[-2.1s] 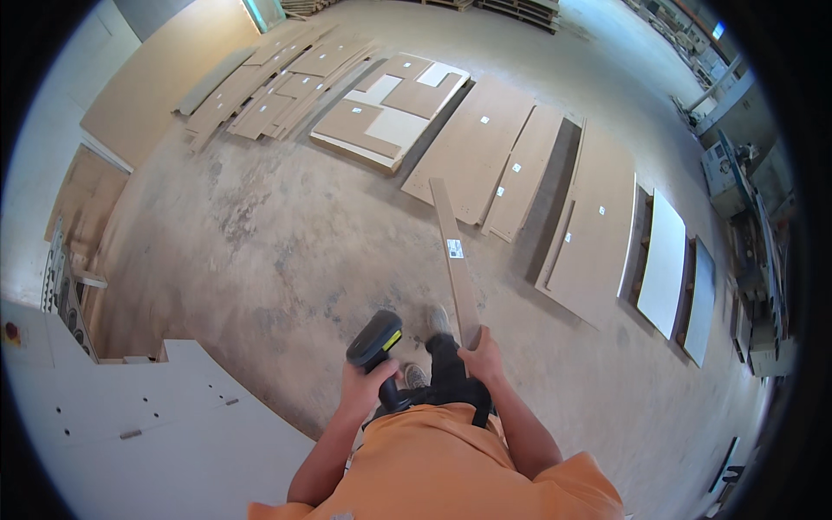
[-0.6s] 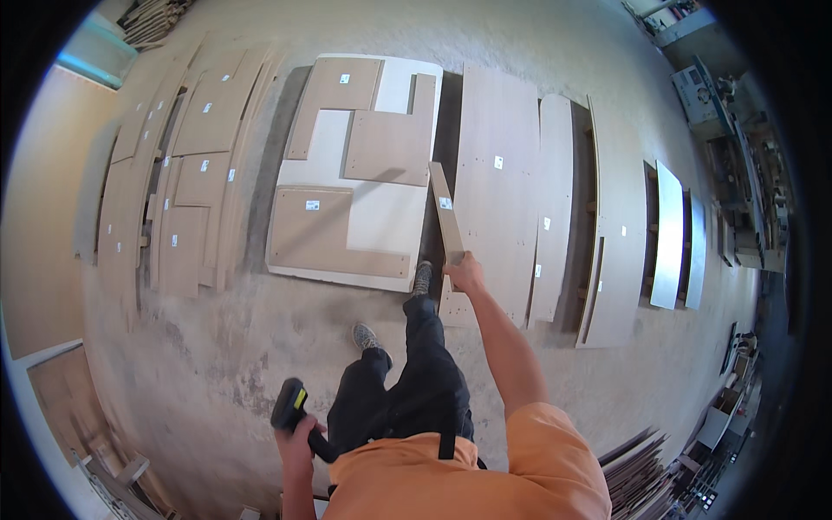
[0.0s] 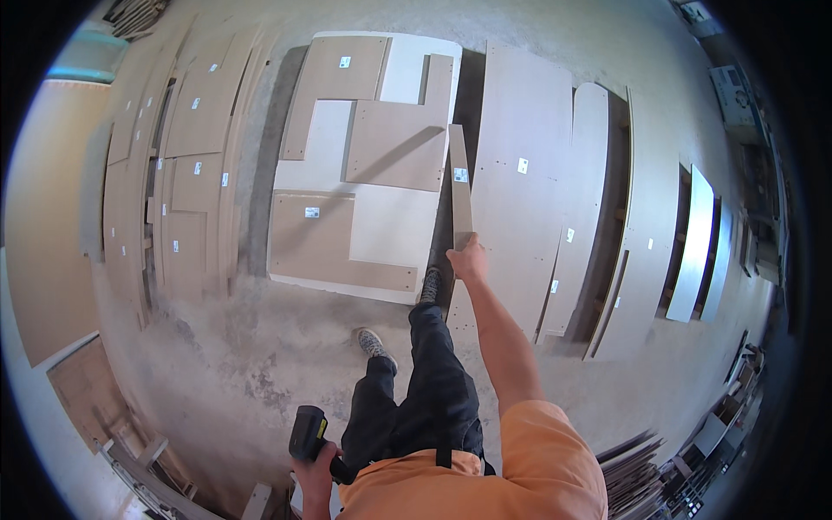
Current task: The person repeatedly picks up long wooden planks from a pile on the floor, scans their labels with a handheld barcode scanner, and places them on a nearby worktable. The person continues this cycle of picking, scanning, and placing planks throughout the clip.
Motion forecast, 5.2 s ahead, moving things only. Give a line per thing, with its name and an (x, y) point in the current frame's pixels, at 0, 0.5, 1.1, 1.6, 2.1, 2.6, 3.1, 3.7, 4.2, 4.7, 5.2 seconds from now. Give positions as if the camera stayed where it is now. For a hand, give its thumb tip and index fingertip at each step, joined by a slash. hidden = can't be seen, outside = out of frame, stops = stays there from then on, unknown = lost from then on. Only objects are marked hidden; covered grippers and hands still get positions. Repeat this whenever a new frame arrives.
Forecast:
black handheld barcode scanner: (309, 435) (314, 431) (314, 429) (325, 444) (370, 464) outside outside outside outside outside outside
short narrow labelled plank: (460, 186) (452, 190) (418, 192) (417, 182) (416, 187) (416, 187) hidden hidden hidden hidden hidden
L-shaped wooden panel: (399, 142) (395, 141) (366, 139) (362, 142) (362, 142) (362, 142) hidden hidden hidden hidden hidden
left hand: (329, 445)/(320, 432) (333, 442)/(325, 430) (335, 441)/(326, 427) (346, 452)/(334, 438) (381, 482)/(375, 476) outside outside outside outside outside outside
right hand: (451, 253)/(470, 242) (441, 252)/(462, 237) (406, 257)/(428, 242) (400, 270)/(411, 255) (451, 390)/(457, 381) (472, 468)/(473, 463) (448, 517)/(447, 516) (485, 510)/(484, 506) outside outside outside

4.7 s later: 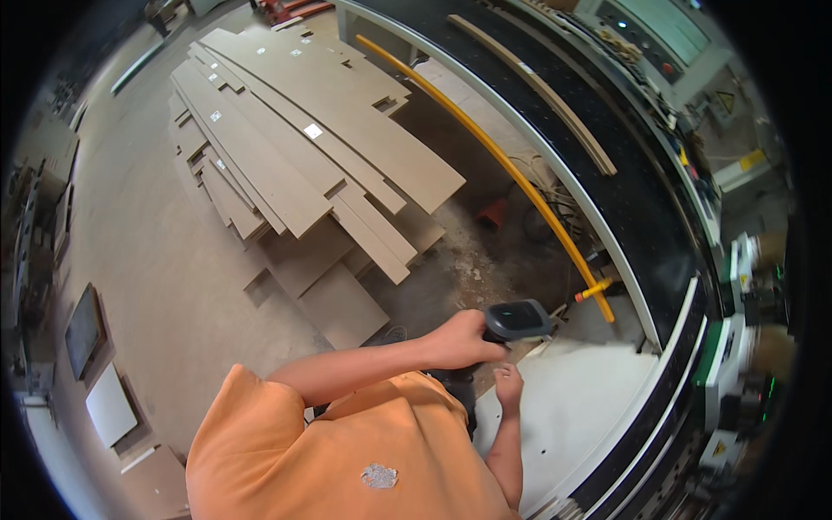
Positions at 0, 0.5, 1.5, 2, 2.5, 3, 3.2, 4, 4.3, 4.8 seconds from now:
black handheld barcode scanner: (516, 321) (411, 254) (357, 196) (265, 196) (269, 197) (269, 201) (267, 199) (481, 168) (524, 161) (578, 138)
long narrow labelled plank: hidden hidden (226, 57) (226, 57) (223, 59) (243, 56) (306, 77) (504, 101) (544, 112) (584, 117)
left hand: (499, 355)/(493, 348) (431, 268)/(422, 265) (373, 201)/(370, 207) (276, 190)/(276, 210) (278, 191)/(279, 201) (280, 194)/(281, 206) (276, 193)/(277, 207) (483, 188)/(477, 175) (523, 178)/(520, 167) (583, 151)/(578, 143)
right hand: (495, 370)/(502, 365) (422, 235)/(421, 212) (413, 218)/(419, 191) (318, 153)/(313, 134) (238, 101)/(248, 84) (281, 87)/(283, 84) (395, 117)/(391, 110) (526, 170)/(532, 140) (552, 178)/(561, 148) (588, 167)/(595, 146)

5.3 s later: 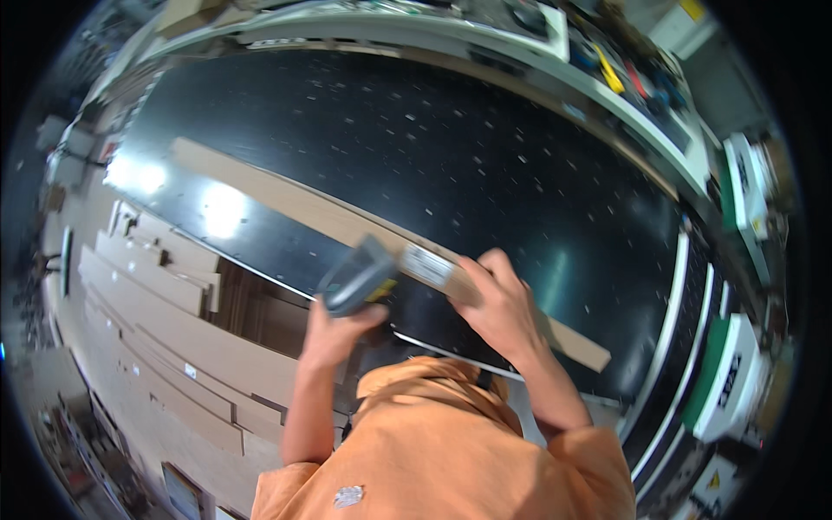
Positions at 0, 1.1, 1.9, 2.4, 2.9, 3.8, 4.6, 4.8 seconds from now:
black handheld barcode scanner: (358, 278) (420, 260) (338, 248) (325, 254) (296, 263) (298, 279) (306, 274) (318, 297)
long narrow labelled plank: (400, 252) (458, 269) (512, 214) (515, 188) (585, 165) (610, 136) stops
left hand: (382, 315)/(377, 279) (443, 285)/(437, 262) (354, 254)/(363, 256) (336, 266)/(345, 270) (306, 264)/(311, 266) (299, 283)/(306, 287) (313, 275)/(326, 282) (330, 307)/(336, 305)
right hand: (462, 303)/(467, 265) (499, 209)/(507, 182) (533, 207)/(515, 238) (545, 198)/(528, 221) (564, 171)/(576, 159) (612, 160)/(619, 162) (593, 170)/(600, 160) (537, 264)/(546, 231)

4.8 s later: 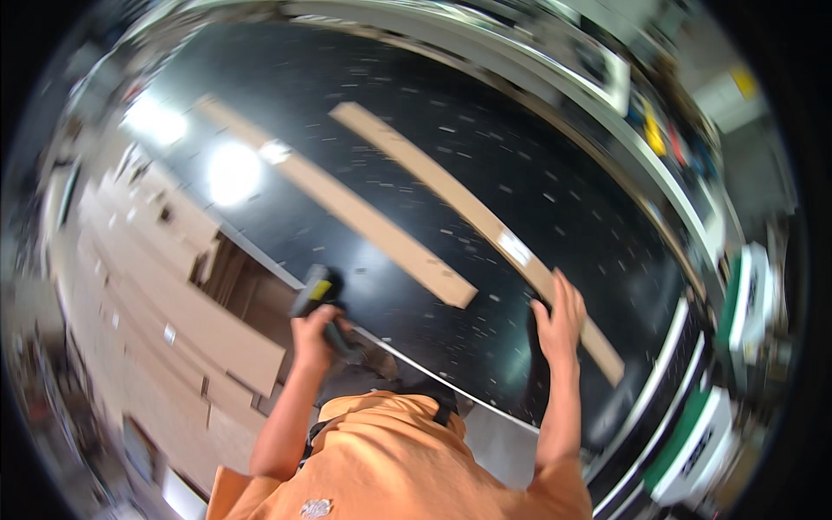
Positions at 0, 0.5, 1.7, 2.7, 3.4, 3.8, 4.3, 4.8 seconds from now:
black handheld barcode scanner: (316, 294) (262, 368) (214, 383) (219, 394) (232, 397) (287, 426) (271, 508) outside
long narrow plank with drilled holes: (501, 237) (356, 173) (307, 140) stops
short narrow labelled plank: hidden (181, 239) (181, 239) (154, 273) (167, 332) (202, 366) outside outside
left hand: (327, 307)/(332, 305) (275, 375)/(282, 370) (217, 376)/(227, 377) (228, 392)/(228, 384) (246, 404)/(251, 395) (309, 434)/(306, 429) (287, 515)/(283, 507) outside
right hand: (540, 304)/(557, 274) (415, 221)/(410, 196) (179, 218)/(188, 205) (235, 299)/(221, 271) (303, 364)/(276, 330) (331, 383)/(302, 355) (296, 492)/(269, 485) outside

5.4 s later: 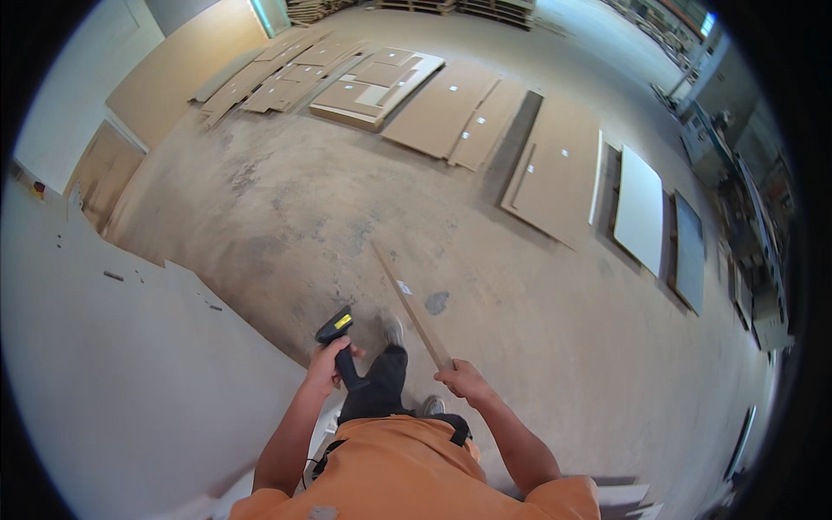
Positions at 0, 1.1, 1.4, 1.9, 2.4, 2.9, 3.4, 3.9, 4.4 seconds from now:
black handheld barcode scanner: (335, 329) (279, 198) (289, 192) (307, 183) (341, 292) (392, 476) outside outside outside
short narrow labelled plank: (412, 305) (390, 95) (396, 82) (395, 75) hidden hidden hidden hidden hidden
left hand: (345, 339)/(349, 347) (288, 196)/(295, 206) (298, 171)/(305, 179) (320, 181)/(327, 187) (344, 273)/(349, 276) (383, 462)/(388, 462) outside outside outside
right hand: (438, 376)/(444, 380) (380, 121)/(387, 127) (383, 107)/(387, 112) (348, 175)/(354, 177) (352, 240)/(353, 236) (347, 367)/(343, 362) (389, 516)/(386, 513) (306, 482)/(309, 478) outside

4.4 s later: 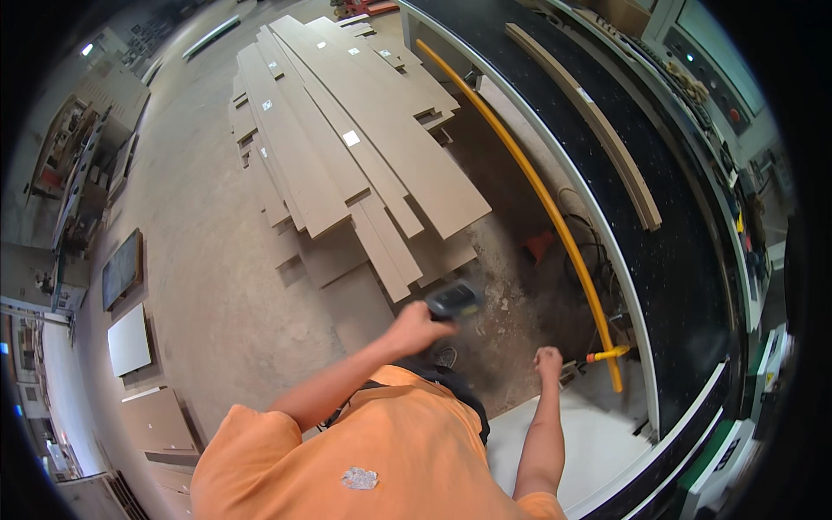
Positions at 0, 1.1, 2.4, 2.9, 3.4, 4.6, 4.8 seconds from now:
black handheld barcode scanner: (452, 303) (401, 225) (380, 231) hidden hidden hidden hidden
long narrow labelled plank: hidden hidden (714, 187) (714, 187) (714, 187) (700, 229) (699, 232)
left hand: (452, 329)/(451, 317) (415, 233)/(407, 242) (396, 231)/(393, 226) (458, 168)/(451, 166) (466, 169)/(460, 168) (419, 200)/(413, 200) (397, 216)/(391, 217)
right hand: (541, 350)/(540, 349) (534, 233)/(534, 221) (735, 171)/(742, 167) (718, 171)/(725, 169) (716, 172)/(722, 169) (706, 255)/(718, 255) (704, 257)/(714, 256)

